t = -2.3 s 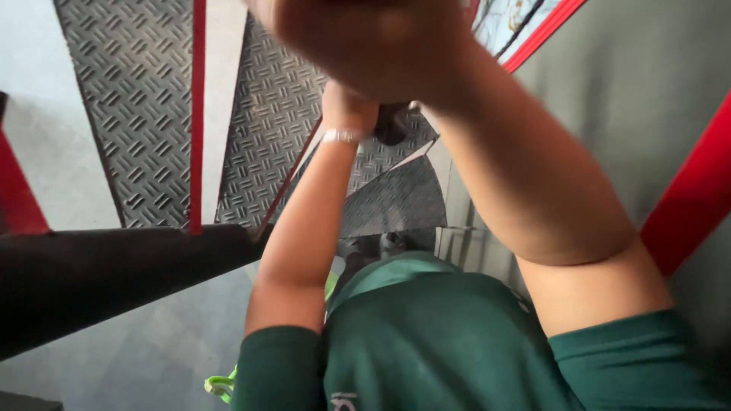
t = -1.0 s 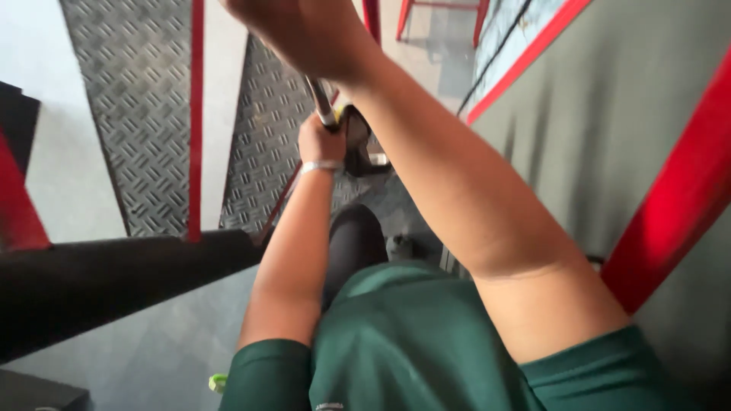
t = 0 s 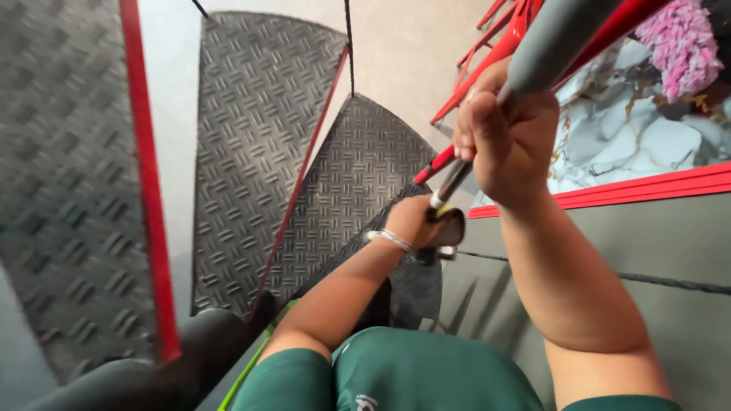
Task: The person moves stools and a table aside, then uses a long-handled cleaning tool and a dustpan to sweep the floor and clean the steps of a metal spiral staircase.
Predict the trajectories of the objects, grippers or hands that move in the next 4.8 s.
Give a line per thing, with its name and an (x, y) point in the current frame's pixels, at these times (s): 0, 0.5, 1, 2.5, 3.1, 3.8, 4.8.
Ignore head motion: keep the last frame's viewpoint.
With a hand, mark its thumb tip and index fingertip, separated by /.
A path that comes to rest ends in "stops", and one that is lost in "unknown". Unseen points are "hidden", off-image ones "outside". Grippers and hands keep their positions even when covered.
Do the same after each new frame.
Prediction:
long-handled metal cleaning brush: (452, 185) outside (319, 53) (384, 83) (353, 107) (302, 158) (356, 112)
left hand: (450, 220)/(445, 210) (490, 147)/(484, 114) (341, 81)/(338, 72) (383, 118)/(373, 114) (366, 116)/(353, 113) (323, 191)/(312, 180) (364, 148)/(350, 132)

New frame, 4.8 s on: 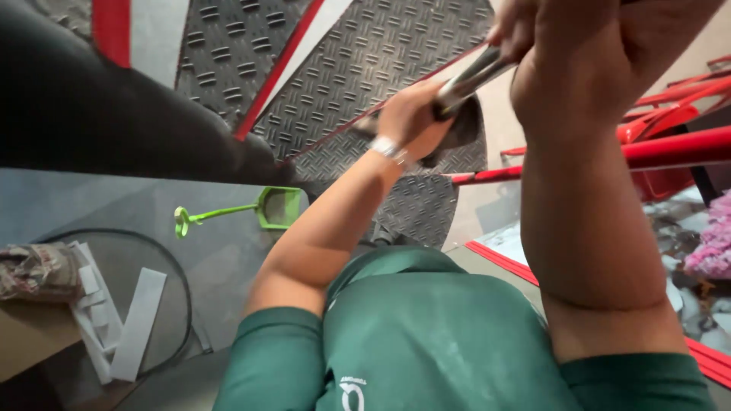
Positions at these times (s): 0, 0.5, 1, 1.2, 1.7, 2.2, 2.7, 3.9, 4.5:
long-handled metal cleaning brush: (471, 78) (465, 119) (512, 106) (477, 120) (474, 103) (485, 115) (439, 113) (469, 66) outside
left hand: (451, 110)/(451, 93) (435, 154)/(431, 147) (497, 122)/(494, 115) (446, 154)/(439, 148) (470, 121)/(469, 110) (449, 140)/(443, 127) (413, 149)/(405, 144) (466, 93)/(462, 83) (495, 39)/(490, 37)
right hand: outside/(548, 12) (555, 27)/(543, 50) (574, 39)/(562, 64) (569, 32)/(555, 50) (529, 34)/(520, 57) (586, 45)/(571, 76) (514, 28)/(499, 49) outside outside

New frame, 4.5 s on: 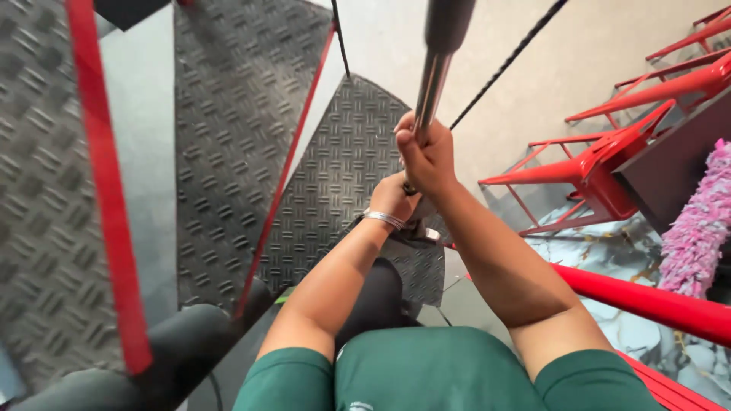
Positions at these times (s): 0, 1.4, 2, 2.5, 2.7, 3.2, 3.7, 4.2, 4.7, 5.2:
long-handled metal cleaning brush: (424, 128) (369, 29) (389, 88) (384, 63) (351, 144) (312, 147) (266, 165) (243, 216) (253, 244) (278, 259)
left hand: (424, 190)/(420, 186) (385, 118)/(380, 115) (399, 108)/(391, 110) (387, 77)/(382, 79) (364, 144)/(359, 153) (321, 145)/(319, 152) (291, 142)/(282, 141) (279, 194)/(264, 190) (280, 218)/(270, 213) (309, 238)/(303, 239)
right hand: (402, 136)/(401, 136) outside/(346, 34) outside/(382, 1) outside (314, 35)/(335, 59) (261, 97)/(282, 116) (152, 125)/(188, 141) (112, 195)/(148, 210) (100, 229)/(136, 245) (171, 220)/(197, 235)

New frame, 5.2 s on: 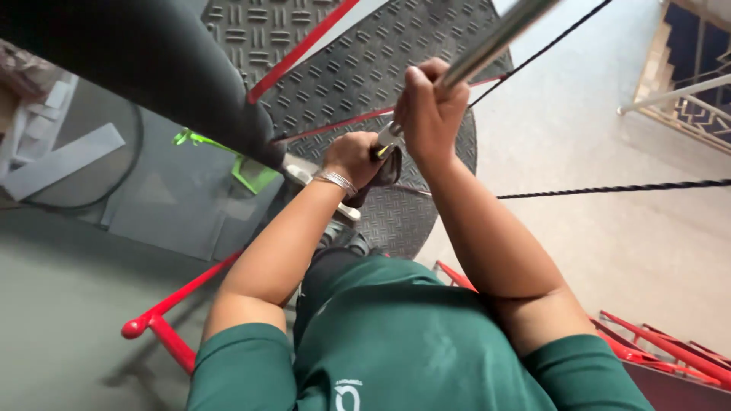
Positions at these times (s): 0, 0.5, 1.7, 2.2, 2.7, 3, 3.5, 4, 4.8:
long-handled metal cleaning brush: (391, 134) (415, 118) (469, 100) (429, 117) (438, 111) (469, 105) (417, 110) (445, 100) (544, 84)
left hand: (394, 146)/(388, 143) (423, 130)/(418, 121) (462, 116)/(452, 109) (422, 135)/(411, 134) (428, 126)/(423, 125) (455, 120)/(450, 115) (403, 130)/(398, 128) (433, 118)/(432, 111) (508, 132)/(503, 119)
right hand: (420, 62)/(416, 80) (429, 48)/(428, 70) (505, 11)/(496, 38) (474, 36)/(467, 55) (483, 39)/(477, 57) (519, 25)/(506, 49) (467, 43)/(459, 57) (479, 34)/(480, 66) outside/(612, 30)

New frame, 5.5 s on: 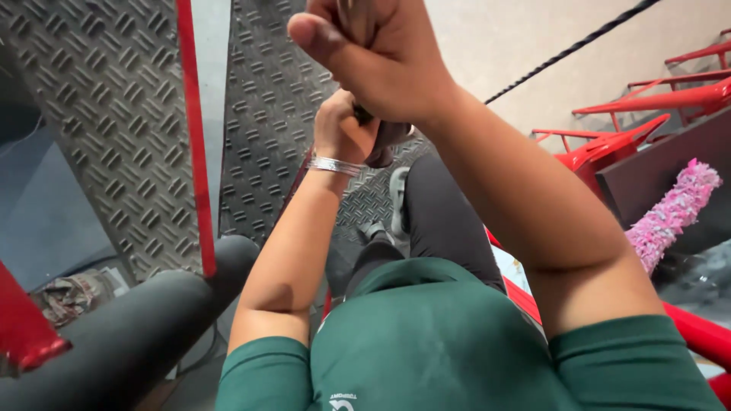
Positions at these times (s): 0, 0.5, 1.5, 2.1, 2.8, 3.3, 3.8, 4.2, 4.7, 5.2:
long-handled metal cleaning brush: (359, 29) outside outside outside outside outside outside (53, 65) (52, 242) (17, 262)
left hand: (381, 109)/(374, 100) (359, 74)/(355, 71) outside outside outside outside (170, 27)/(134, 12) (172, 102)/(175, 98) (90, 207)/(109, 199) (88, 237)/(84, 212)
right hand: (306, 31)/(367, 53) outside unknown

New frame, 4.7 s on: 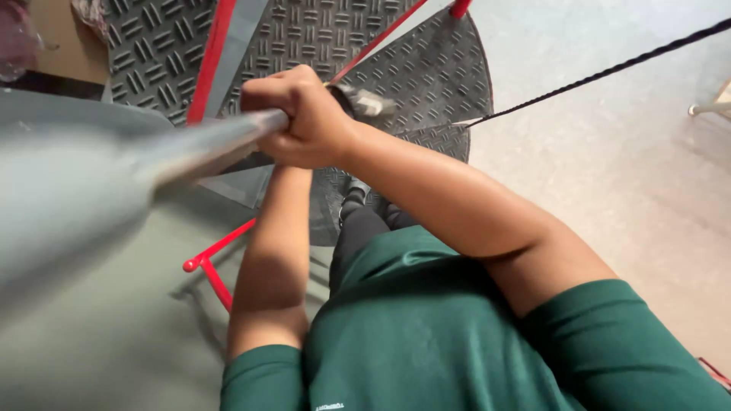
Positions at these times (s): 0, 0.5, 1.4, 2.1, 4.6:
long-handled metal cleaning brush: (268, 122) (261, 127) (291, 120) (271, 139) (416, 76)
left hand: (272, 94)/(280, 95) (262, 109)/(270, 97) (309, 131)/(315, 118) (271, 123)/(279, 124) (420, 94)/(407, 87)
right hand: (255, 129)/(262, 117) (237, 137)/(247, 122) (248, 126)/(262, 135) (228, 149)/(244, 152) (426, 51)/(420, 75)

